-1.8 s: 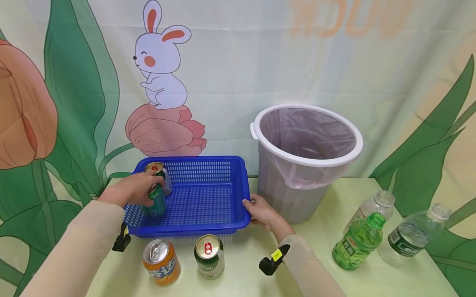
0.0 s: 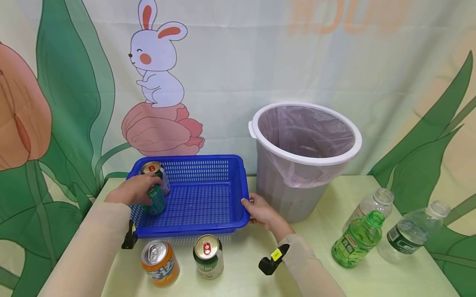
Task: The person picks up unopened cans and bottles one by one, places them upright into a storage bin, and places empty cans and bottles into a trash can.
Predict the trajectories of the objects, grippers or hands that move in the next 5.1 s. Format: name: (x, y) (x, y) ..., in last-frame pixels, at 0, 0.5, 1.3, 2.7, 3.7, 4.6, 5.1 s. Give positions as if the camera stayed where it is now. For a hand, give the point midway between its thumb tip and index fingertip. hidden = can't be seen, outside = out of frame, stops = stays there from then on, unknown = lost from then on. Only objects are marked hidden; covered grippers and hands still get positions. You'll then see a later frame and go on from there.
left hand: (162, 189) (161, 184) (162, 185) (162, 177) (169, 187) (173, 208) (173, 223)

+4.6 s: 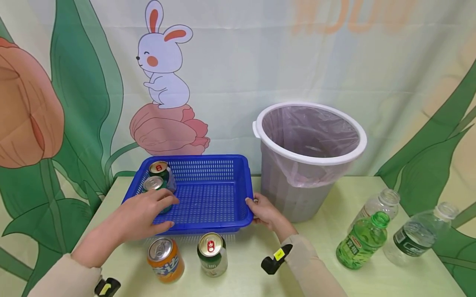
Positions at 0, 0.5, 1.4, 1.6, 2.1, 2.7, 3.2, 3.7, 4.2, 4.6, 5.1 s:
left hand: (178, 206) (179, 220) (177, 243) (177, 245) stops

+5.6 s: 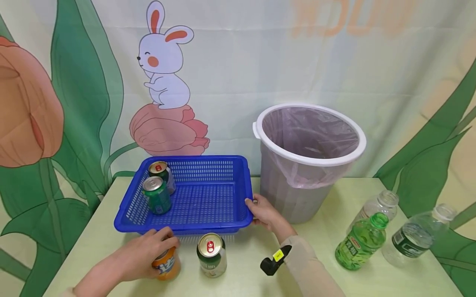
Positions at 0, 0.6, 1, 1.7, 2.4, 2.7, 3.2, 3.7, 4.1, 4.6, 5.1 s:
orange Fanta can: (164, 259) (159, 258) (155, 255) (150, 247) (143, 231) (142, 226) (142, 217) (141, 210) (142, 207) (143, 205) (146, 206)
left hand: (173, 249) (167, 249) (165, 247) (159, 239) (151, 225) (151, 220) (150, 211) (151, 205) (152, 202) (153, 200) (155, 199)

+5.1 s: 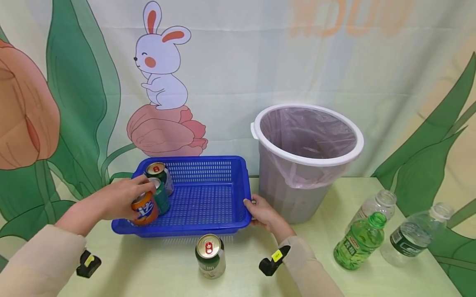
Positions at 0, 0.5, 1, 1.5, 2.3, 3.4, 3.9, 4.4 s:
orange Fanta can: (144, 207) (145, 208) (146, 209) (146, 210) (149, 212) stops
left hand: (153, 200) (154, 202) (156, 203) (156, 204) (158, 207) stops

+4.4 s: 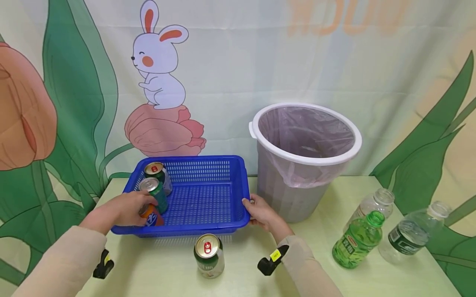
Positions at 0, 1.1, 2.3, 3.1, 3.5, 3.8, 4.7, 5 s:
left hand: (157, 208) (157, 203) (158, 208) (180, 224) (191, 232) (202, 240) (217, 247) (217, 246)

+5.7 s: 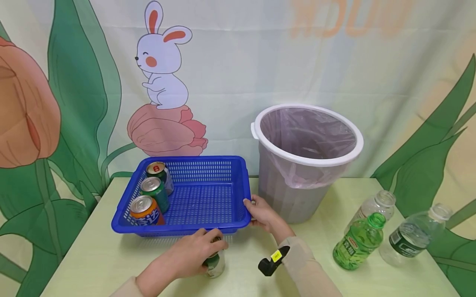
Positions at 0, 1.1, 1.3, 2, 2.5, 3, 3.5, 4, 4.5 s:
green and white can: (213, 258) (213, 258) (213, 259) (208, 262) (197, 261) (193, 256) (190, 244) (182, 227) (178, 215)
left hand: (216, 248) (215, 249) (215, 250) (210, 253) (202, 251) (196, 247) (193, 237) (185, 220) (183, 209)

